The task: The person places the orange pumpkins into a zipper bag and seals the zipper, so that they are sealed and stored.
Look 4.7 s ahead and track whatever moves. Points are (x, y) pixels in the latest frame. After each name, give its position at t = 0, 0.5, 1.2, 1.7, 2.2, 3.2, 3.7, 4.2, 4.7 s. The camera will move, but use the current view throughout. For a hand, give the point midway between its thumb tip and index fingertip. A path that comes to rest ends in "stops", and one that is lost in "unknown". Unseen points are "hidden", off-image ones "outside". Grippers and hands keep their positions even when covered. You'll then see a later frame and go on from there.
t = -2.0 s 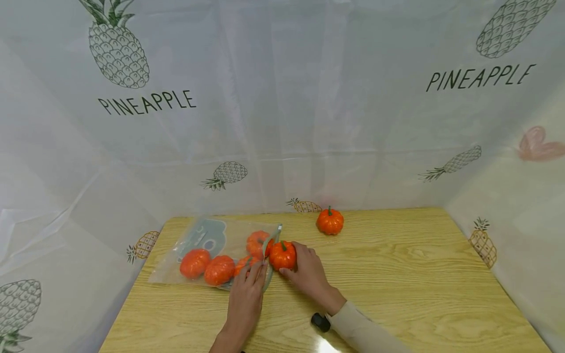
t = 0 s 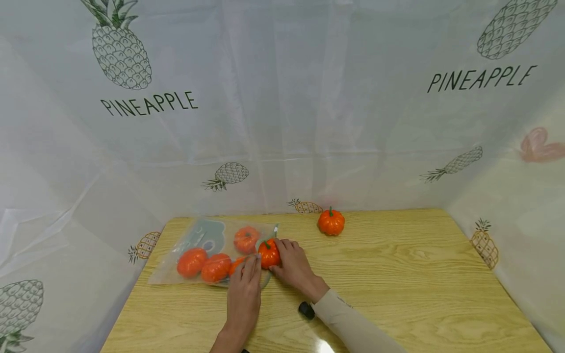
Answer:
small orange pumpkin: (268, 254) (269, 257) (268, 252) (261, 250) (249, 243) stops
small orange pumpkin: (331, 223) (331, 223) (331, 223) (331, 223) (331, 223) (329, 223) (314, 235) (284, 255) (274, 255)
right hand: (272, 256) (273, 260) (273, 256) (270, 255) (291, 250) (335, 226) (318, 238) (287, 258) (276, 259)

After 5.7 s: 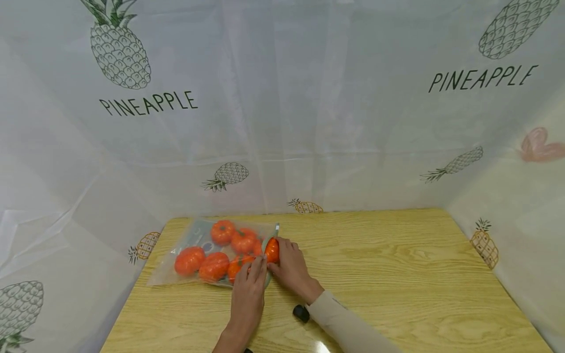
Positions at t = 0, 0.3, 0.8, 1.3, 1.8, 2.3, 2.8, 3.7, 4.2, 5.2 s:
left hand: (263, 273) (263, 275) (263, 275) (265, 275) (266, 275) (267, 276) (269, 276) (277, 278) (268, 243) (277, 225)
right hand: (271, 253) (271, 253) (273, 255) (273, 256) (276, 257) (293, 258) (302, 258) (294, 243) (291, 238) (286, 233)

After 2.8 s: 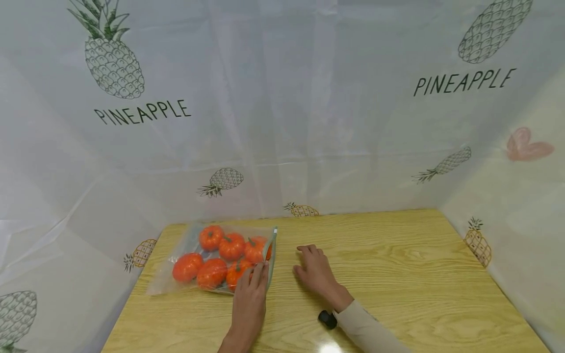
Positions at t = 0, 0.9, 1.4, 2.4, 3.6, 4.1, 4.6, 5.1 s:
left hand: (264, 280) (273, 281) (263, 247) (272, 229) (273, 232) (275, 231) (275, 232) (271, 228)
right hand: (297, 261) (290, 246) (286, 241) (281, 236) (279, 234) (277, 236) (277, 237) (276, 241)

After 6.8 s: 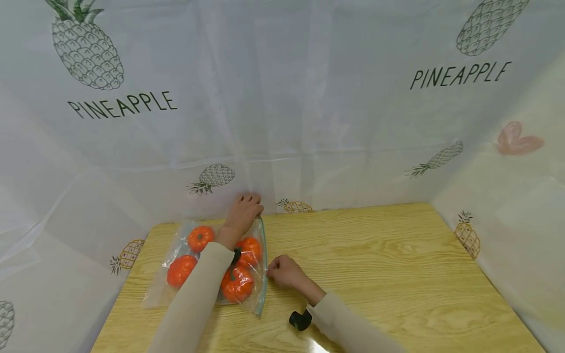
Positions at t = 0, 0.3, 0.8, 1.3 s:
right hand: (268, 279) (269, 290) (268, 308) (268, 317)

